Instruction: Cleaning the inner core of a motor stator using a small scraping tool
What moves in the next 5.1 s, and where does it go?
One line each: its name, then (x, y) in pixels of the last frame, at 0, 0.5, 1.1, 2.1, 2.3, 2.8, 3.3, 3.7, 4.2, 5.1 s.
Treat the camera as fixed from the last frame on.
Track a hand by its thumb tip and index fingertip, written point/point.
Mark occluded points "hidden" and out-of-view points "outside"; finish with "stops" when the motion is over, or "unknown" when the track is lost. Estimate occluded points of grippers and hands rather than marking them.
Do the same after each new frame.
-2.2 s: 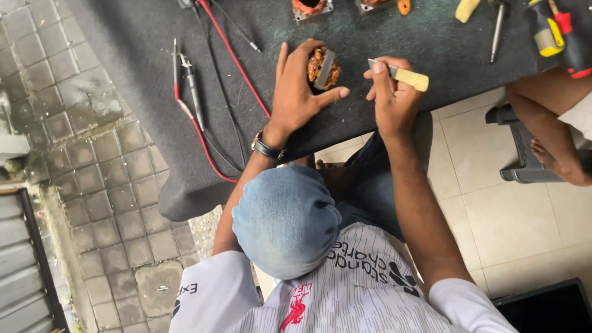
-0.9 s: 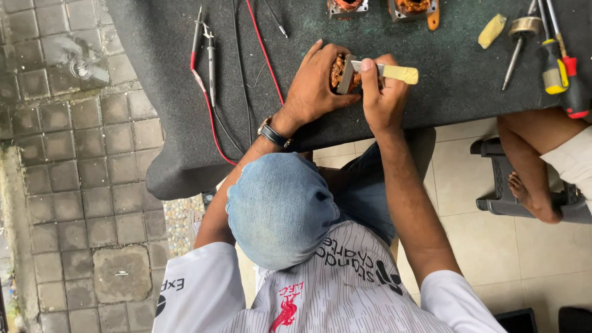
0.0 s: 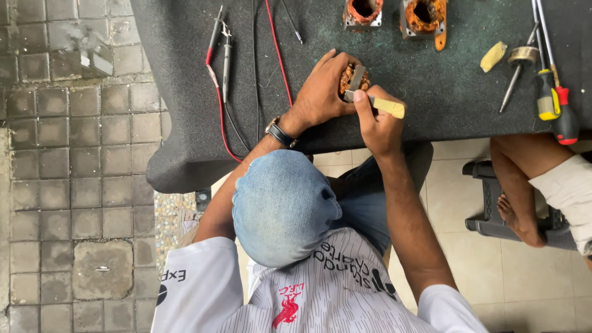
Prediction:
left hand: (366, 102)/(359, 71) (365, 99)/(359, 69) (368, 99)/(357, 68) (365, 97)/(353, 67) (368, 94)/(354, 69) (360, 105)/(355, 60) stops

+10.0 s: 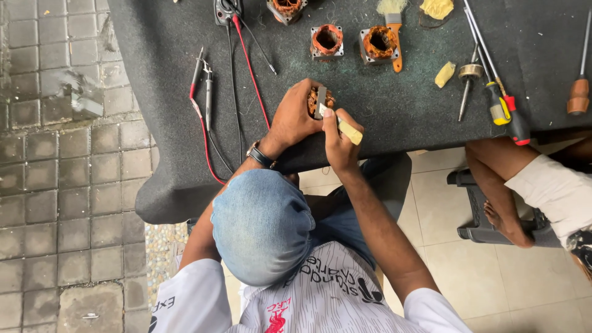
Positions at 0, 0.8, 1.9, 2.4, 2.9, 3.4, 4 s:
scraper blade with yellow taped handle: (341, 126) (341, 126) (341, 126) (343, 123) (345, 124) (341, 134) (352, 134)
right hand: (330, 109)/(328, 131) (331, 111)/(329, 132) (331, 111)/(328, 131) (332, 107)/(329, 128) (333, 110)/(329, 131) (328, 119)/(327, 141) (344, 121)/(333, 139)

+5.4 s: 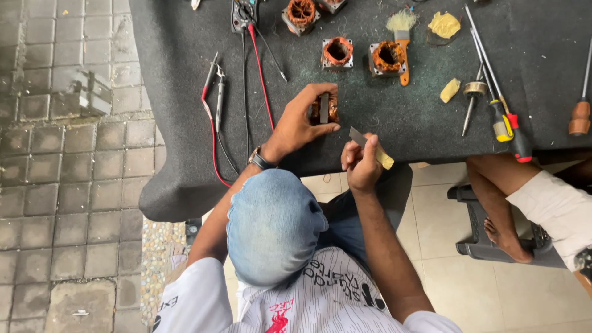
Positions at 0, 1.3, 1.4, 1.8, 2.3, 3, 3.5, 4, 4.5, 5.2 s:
scraper blade with yellow taped handle: (372, 148) (352, 121) (352, 134) (353, 113) (354, 123) (351, 118) (350, 119) (350, 115) (350, 116) (353, 134)
right hand: (376, 136)/(350, 150) (341, 106)/(340, 129) (341, 119)/(339, 143) (341, 98)/(339, 123) (342, 110)/(339, 134) (337, 104)/(338, 128) (338, 106)/(338, 129) (337, 100)/(338, 125) (338, 102)/(337, 127) (342, 120)/(339, 145)

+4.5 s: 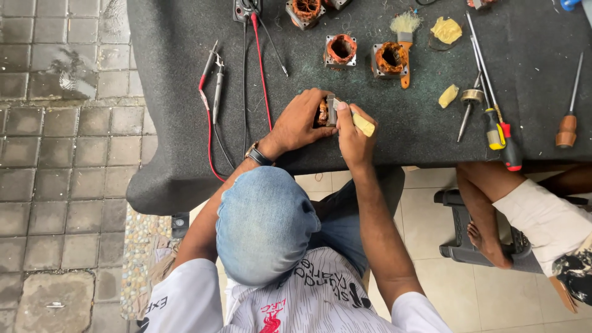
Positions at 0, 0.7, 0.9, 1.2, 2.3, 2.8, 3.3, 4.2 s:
scraper blade with yellow taped handle: (354, 117) (355, 136) (357, 128) (354, 137) (356, 139) (356, 140) (354, 138) (353, 132)
right hand: (343, 103)/(341, 128) (345, 121)/(341, 146) (346, 113)/(340, 139) (344, 122)/(340, 146) (345, 126)/(339, 149) (345, 126)/(339, 150) (345, 124)/(337, 148) (345, 117)/(338, 140)

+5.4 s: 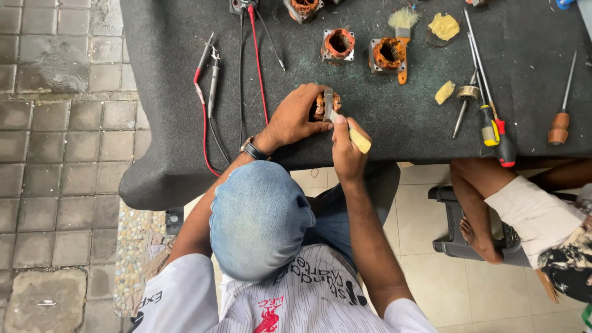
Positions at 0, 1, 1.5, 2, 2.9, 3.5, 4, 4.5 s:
scraper blade with yellow taped handle: (352, 132) (350, 134) (349, 133) (354, 125) (351, 107) (354, 103) stops
right hand: (341, 116)/(336, 143) (336, 118)/(335, 142) (338, 116)/(337, 140) (340, 112)/(340, 137) (342, 90)/(338, 117) stops

